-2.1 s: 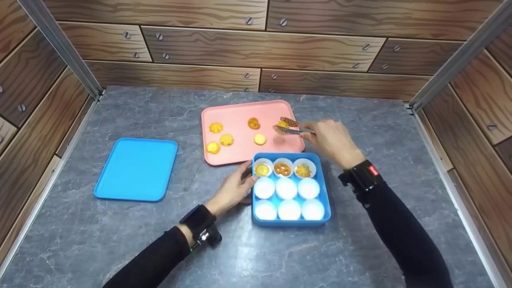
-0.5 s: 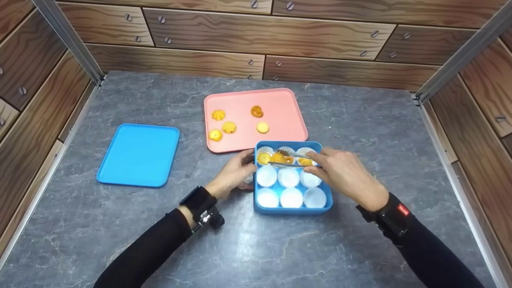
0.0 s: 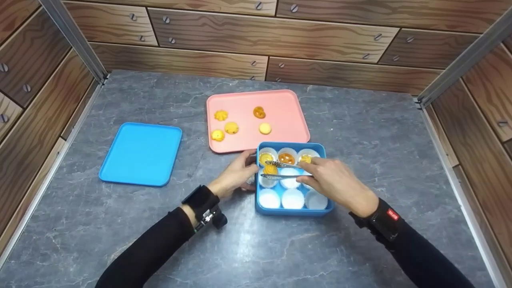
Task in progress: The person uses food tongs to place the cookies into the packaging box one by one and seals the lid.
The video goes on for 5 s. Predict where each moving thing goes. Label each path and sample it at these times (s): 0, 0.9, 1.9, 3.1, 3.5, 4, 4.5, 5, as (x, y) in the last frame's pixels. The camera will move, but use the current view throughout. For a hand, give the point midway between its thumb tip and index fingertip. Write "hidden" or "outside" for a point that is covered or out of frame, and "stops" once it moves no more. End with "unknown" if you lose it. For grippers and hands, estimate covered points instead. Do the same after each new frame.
metal food tongs: (287, 170) (286, 175) (285, 176) (298, 141) (293, 128) (286, 129) (280, 125) (275, 122)
right hand: (304, 178) (302, 181) (300, 182) (310, 148) (303, 137) (297, 138) (293, 134) (289, 129)

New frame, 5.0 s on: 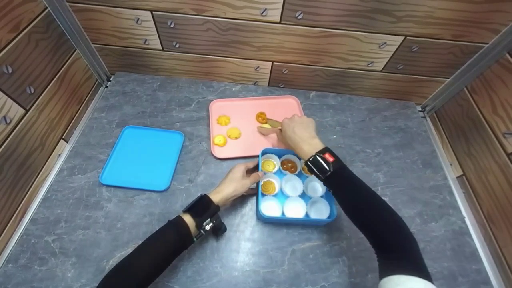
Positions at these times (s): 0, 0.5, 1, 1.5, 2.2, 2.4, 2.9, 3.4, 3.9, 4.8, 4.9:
metal food tongs: (278, 128) (288, 131) (289, 131) (294, 131) (305, 136) (305, 136) (311, 145) (320, 166) (317, 174) (314, 176) (313, 176)
pale yellow round cookie: (266, 126) (271, 130) (272, 130) (276, 130) (284, 131) (284, 132) (289, 142) (300, 164) (297, 172) (293, 176) (293, 177)
right hand: (291, 135) (300, 141) (299, 139) (303, 137) (315, 143) (318, 143) (325, 153) (334, 172) (332, 180) (326, 182) (327, 182)

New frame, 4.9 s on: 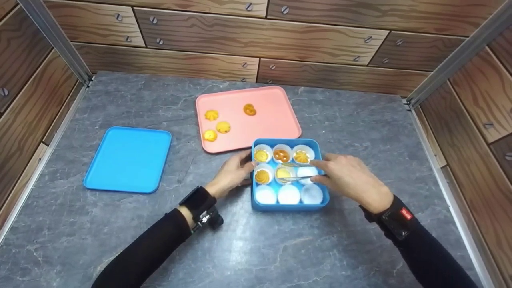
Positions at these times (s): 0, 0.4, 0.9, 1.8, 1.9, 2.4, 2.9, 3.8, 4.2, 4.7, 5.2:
metal food tongs: (303, 171) (305, 167) (296, 145) (284, 130) (285, 127) (280, 117) (268, 110) (260, 107) (263, 108) (274, 112) (284, 117)
brown pretzel cookie: (250, 110) (250, 110) (250, 110) (250, 110) (250, 110) (250, 110) (250, 110) (249, 106) (251, 106) (259, 108) (267, 113)
right hand: (317, 177) (318, 172) (310, 152) (295, 139) (296, 137) (292, 126) (279, 117) (271, 116) (276, 117) (286, 121) (296, 128)

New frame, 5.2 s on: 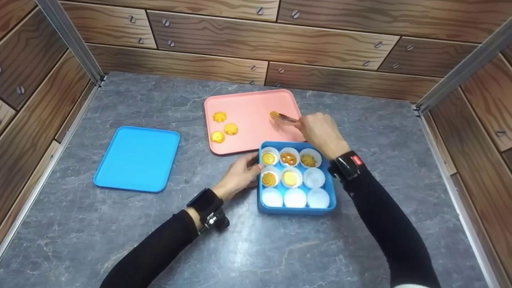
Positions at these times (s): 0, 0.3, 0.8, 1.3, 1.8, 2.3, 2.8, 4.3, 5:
metal food tongs: (292, 121) (301, 127) (318, 138) (329, 156) (335, 168) (333, 176) (329, 177) stops
brown pretzel cookie: (276, 116) (282, 120) (300, 128) (307, 149) (312, 162) (315, 175) stops
right hand: (304, 132) (312, 138) (333, 150) (344, 166) (352, 176) (352, 184) (351, 182) (347, 189) (347, 187)

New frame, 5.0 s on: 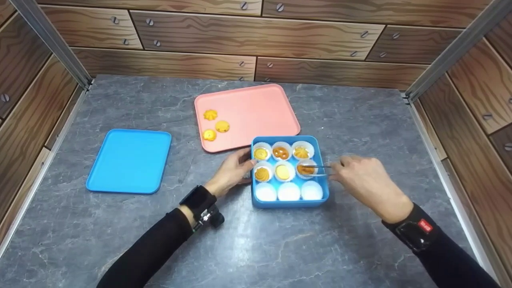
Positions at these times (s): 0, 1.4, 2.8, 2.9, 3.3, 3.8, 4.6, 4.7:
metal food tongs: (319, 170) (261, 125) (233, 123) (234, 122) (247, 119) (258, 121) (272, 124) (273, 124)
golden speckled round cookie: (222, 126) (222, 126) (222, 125) (223, 123) (233, 120) (245, 122) (258, 124) (261, 124)
right hand: (339, 177) (277, 132) (247, 128) (248, 127) (260, 127) (272, 130) (284, 133) (286, 133)

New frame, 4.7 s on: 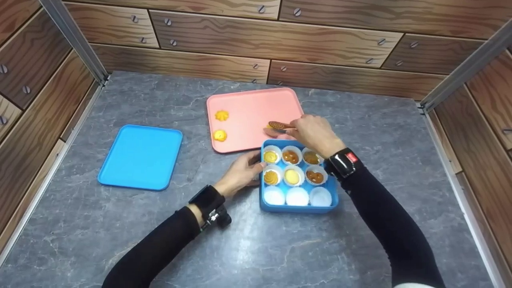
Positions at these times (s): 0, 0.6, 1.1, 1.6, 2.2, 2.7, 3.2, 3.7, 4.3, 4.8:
metal food tongs: (284, 128) (291, 125) (296, 128) (300, 133) (304, 136) (305, 150) (299, 175) (291, 191) stops
golden speckled round cookie: (272, 127) (281, 125) (285, 126) (288, 131) (288, 133) (285, 150) (278, 176) (273, 194) stops
right hand: (296, 137) (304, 136) (310, 137) (314, 141) (319, 145) (324, 160) (319, 181) (311, 193) stops

